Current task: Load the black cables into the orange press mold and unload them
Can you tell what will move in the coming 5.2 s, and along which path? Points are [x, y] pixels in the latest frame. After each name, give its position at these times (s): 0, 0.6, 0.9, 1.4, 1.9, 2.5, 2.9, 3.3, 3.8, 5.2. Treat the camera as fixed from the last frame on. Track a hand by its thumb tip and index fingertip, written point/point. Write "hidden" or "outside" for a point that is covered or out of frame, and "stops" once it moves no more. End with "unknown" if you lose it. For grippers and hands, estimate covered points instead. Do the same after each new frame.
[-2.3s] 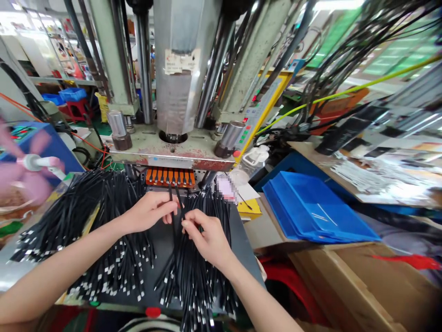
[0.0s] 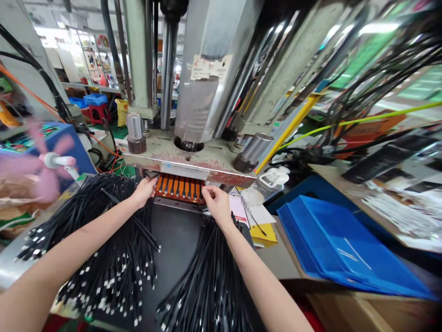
bunch of black cables: [178, 185] [178, 185] [178, 184] [177, 183] [188, 188] [202, 234] [187, 236] [77, 195] [89, 211] hidden
pair of black cables: [144, 227] [144, 227] [144, 227] [144, 227] [144, 227] [144, 227] [144, 227] [144, 227] [137, 216] [165, 190]
black plastic runner scrap: hidden hidden hidden hidden hidden [208, 216] [277, 266] hidden hidden hidden
left hand: [159, 178]/[159, 182] [167, 165]/[165, 163] unknown

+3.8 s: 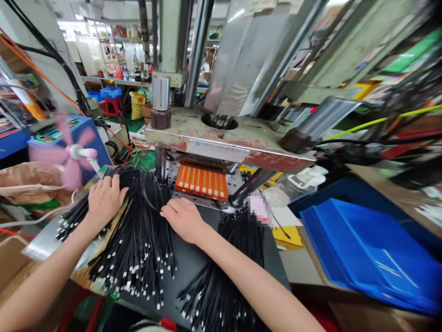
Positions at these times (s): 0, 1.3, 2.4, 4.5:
pair of black cables: [153, 201] [183, 175] [193, 169] [193, 169]
pair of black cables: hidden hidden [213, 204] [195, 173]
right hand: [161, 212]/[163, 214] [188, 175]/[189, 176] [210, 206]/[209, 208] [198, 173]/[199, 176]

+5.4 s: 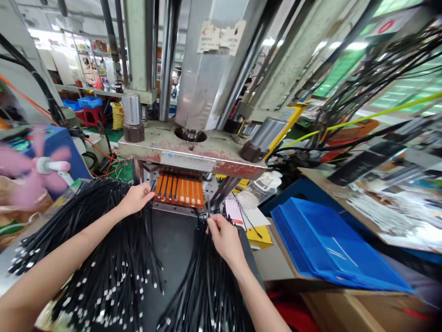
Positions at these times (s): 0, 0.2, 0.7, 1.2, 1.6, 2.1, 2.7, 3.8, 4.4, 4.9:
pair of black cables: hidden [176, 220] [182, 224] [202, 185] [188, 178] [190, 180] [185, 188] [188, 183] stops
pair of black cables: hidden hidden hidden hidden hidden hidden hidden hidden [196, 216] [203, 196]
left hand: [154, 194]/[152, 196] [172, 201]/[174, 202] [198, 212]/[189, 211] [185, 195]/[186, 186] [175, 208]/[183, 197] [179, 218]/[189, 198] [191, 177]/[191, 173] [143, 190]/[139, 195] [204, 207]/[198, 218] [218, 186]/[213, 193]
right hand: [208, 220]/[206, 227] [187, 220]/[185, 225] [179, 224]/[171, 229] [187, 184]/[187, 190] [183, 178]/[184, 183] [185, 182]/[184, 186] [191, 190]/[187, 189] [217, 227]/[218, 222] [199, 214]/[194, 221] [189, 215]/[188, 217]

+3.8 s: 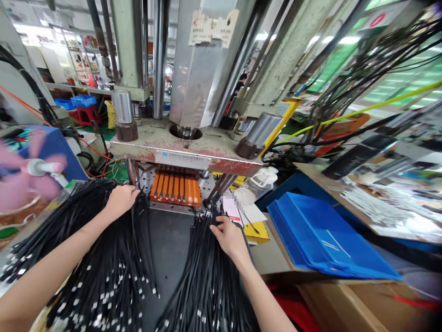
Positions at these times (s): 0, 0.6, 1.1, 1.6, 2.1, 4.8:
pair of black cables: hidden [194, 216] [201, 195] [196, 182] [193, 189] [197, 184]
left hand: [138, 190]/[135, 196] [199, 207]/[194, 218] [213, 186]/[208, 192] [186, 208]/[194, 202] [198, 188]/[197, 179] unknown
right hand: [214, 225]/[215, 221] [195, 214]/[190, 221] [186, 214]/[184, 217] [192, 178]/[191, 181] [197, 191]/[196, 190] [264, 251]/[261, 249]

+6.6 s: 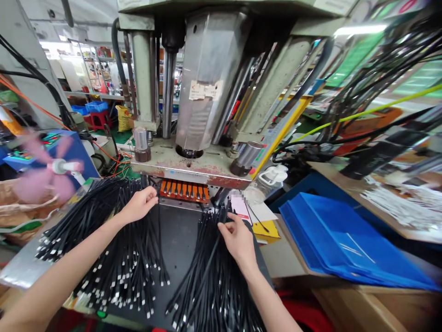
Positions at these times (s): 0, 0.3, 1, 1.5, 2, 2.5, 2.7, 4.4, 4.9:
pair of black cables: hidden [185, 222] [176, 223] [148, 219] [150, 217] [152, 221] [155, 222] [164, 227] [164, 227]
left hand: [157, 198]/[155, 200] [176, 207]/[173, 210] [166, 195]/[160, 205] [124, 198]/[124, 201] [128, 200]/[116, 197] [124, 198]/[122, 196] [148, 198]/[148, 197] unknown
right hand: [220, 222]/[224, 216] [200, 226]/[193, 227] [174, 247]/[181, 258] [163, 271]/[159, 269] [163, 210]/[158, 210] [188, 210]/[187, 213] [201, 203]/[199, 204] unknown

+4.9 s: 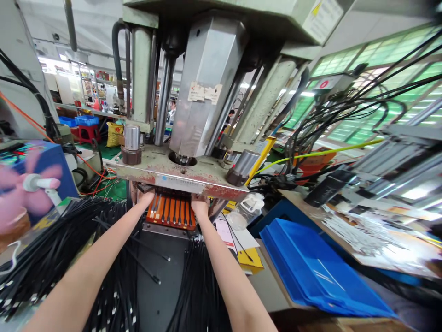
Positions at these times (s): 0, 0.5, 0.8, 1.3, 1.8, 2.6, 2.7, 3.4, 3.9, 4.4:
pair of black cables: [159, 202] [156, 199] [171, 203] [147, 205] [112, 208] [50, 236] [56, 233] hidden hidden hidden
pair of black cables: [168, 204] [163, 201] [172, 203] [150, 206] [114, 209] [50, 237] [55, 233] hidden hidden hidden
pair of black cables: [178, 206] [170, 203] [174, 204] [154, 207] [119, 211] [49, 237] [55, 233] hidden hidden hidden
pair of black cables: [187, 207] [177, 206] [175, 205] [158, 208] [123, 213] [49, 237] [55, 233] hidden hidden hidden
pair of black cables: [142, 255] [142, 255] [142, 255] [142, 255] [142, 255] [132, 259] [132, 263] [159, 203] [158, 205] [157, 206]
right hand: [190, 192]/[192, 192] [181, 189]/[180, 191] [186, 194]/[181, 192] [240, 234]/[233, 234] [271, 310]/[267, 304] [135, 265]/[139, 271] [133, 268]/[138, 273] [159, 194]/[158, 200] [164, 195]/[162, 195] [167, 209]/[169, 207]

